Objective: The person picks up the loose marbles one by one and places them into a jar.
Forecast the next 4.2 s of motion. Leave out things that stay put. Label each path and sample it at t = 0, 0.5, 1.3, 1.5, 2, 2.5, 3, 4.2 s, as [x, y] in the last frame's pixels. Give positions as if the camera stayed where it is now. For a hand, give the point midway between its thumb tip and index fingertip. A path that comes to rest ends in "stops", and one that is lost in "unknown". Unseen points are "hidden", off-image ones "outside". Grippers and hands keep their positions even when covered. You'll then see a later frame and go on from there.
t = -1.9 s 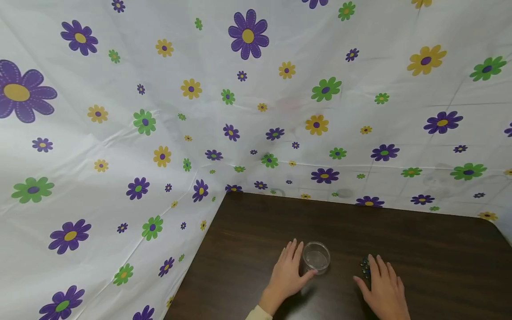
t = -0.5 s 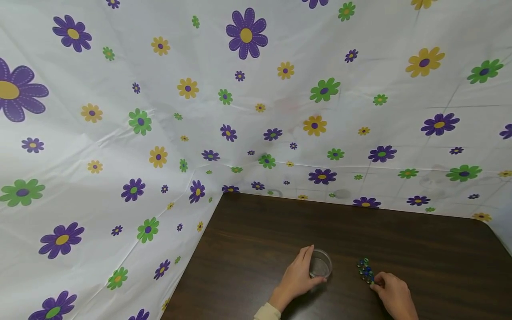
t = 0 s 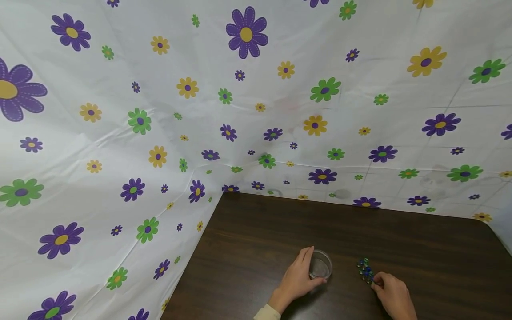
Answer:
yellowish glass marble: [373, 283] [371, 275] [342, 262] [332, 260] [325, 262] [324, 261] [324, 262] hidden
right hand: [379, 289] [378, 279] [347, 264] [337, 263] [330, 263] [330, 263] [330, 263] [367, 265]

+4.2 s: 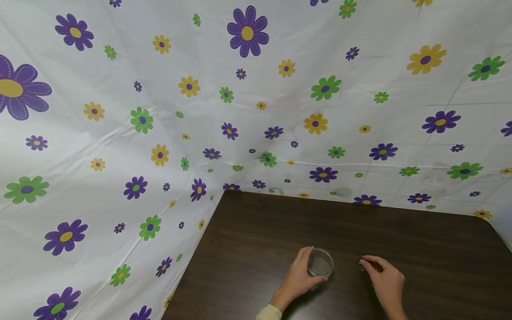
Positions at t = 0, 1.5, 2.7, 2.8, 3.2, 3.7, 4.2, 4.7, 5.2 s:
dark glass marble: hidden [373, 274] [372, 274] [372, 274] [372, 273] [372, 274] [372, 274] [379, 269] [367, 259]
amber glass marble: hidden [369, 278] [369, 278] [369, 278] [369, 278] [368, 278] [366, 279] [368, 301] [368, 301]
right hand: [368, 262] [382, 276] [379, 277] [379, 277] [379, 276] [378, 277] [379, 277] [385, 273] [373, 260]

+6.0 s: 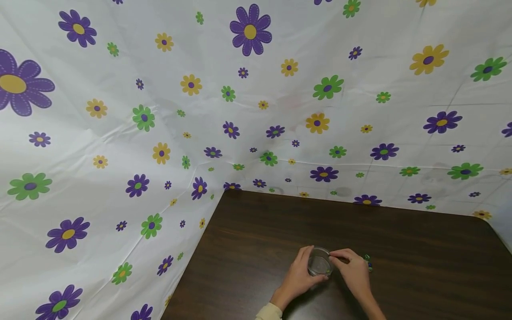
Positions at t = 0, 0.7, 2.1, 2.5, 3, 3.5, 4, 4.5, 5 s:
right hand: [334, 257] [330, 260] [351, 260] [376, 260] [378, 259] [376, 268] [376, 270] [381, 268] [378, 262]

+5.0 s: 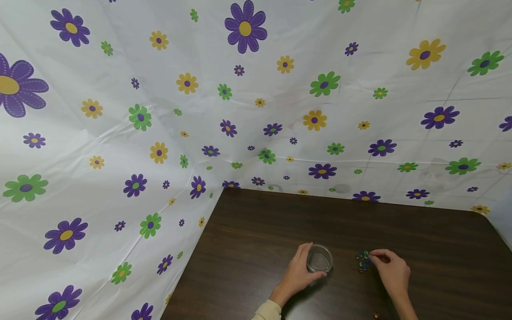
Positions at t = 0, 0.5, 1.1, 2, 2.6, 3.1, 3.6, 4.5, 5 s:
blue-green glass marble: [370, 254] [360, 245] [331, 247] [320, 254] [320, 254] [314, 266] hidden hidden hidden
right hand: [377, 257] [365, 248] [336, 248] [324, 256] [324, 257] [323, 257] [327, 255] [370, 248] [378, 253]

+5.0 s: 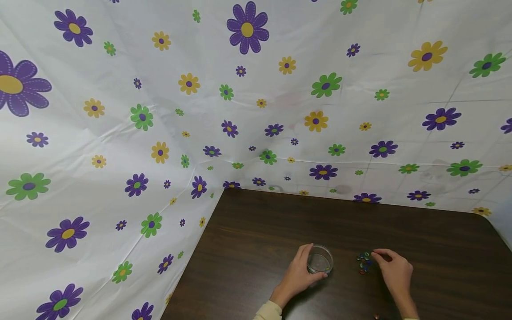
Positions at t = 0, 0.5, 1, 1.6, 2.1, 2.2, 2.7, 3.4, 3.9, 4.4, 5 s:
blue glass marble: [368, 262] [368, 262] [368, 262] [367, 260] [369, 260] [370, 259] [369, 254] [341, 247] [326, 252] [325, 252] hidden
right hand: [379, 254] [380, 257] [377, 261] [373, 263] [376, 263] [377, 262] [376, 256] [345, 247] [330, 256] stops

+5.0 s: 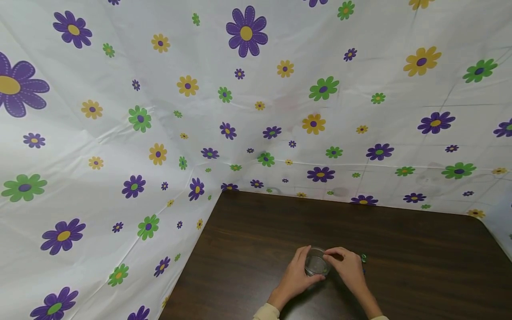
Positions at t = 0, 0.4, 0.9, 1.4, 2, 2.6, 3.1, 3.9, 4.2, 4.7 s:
right hand: [329, 256] [329, 256] [345, 250] [368, 249] [376, 251] [374, 254] [372, 255] stops

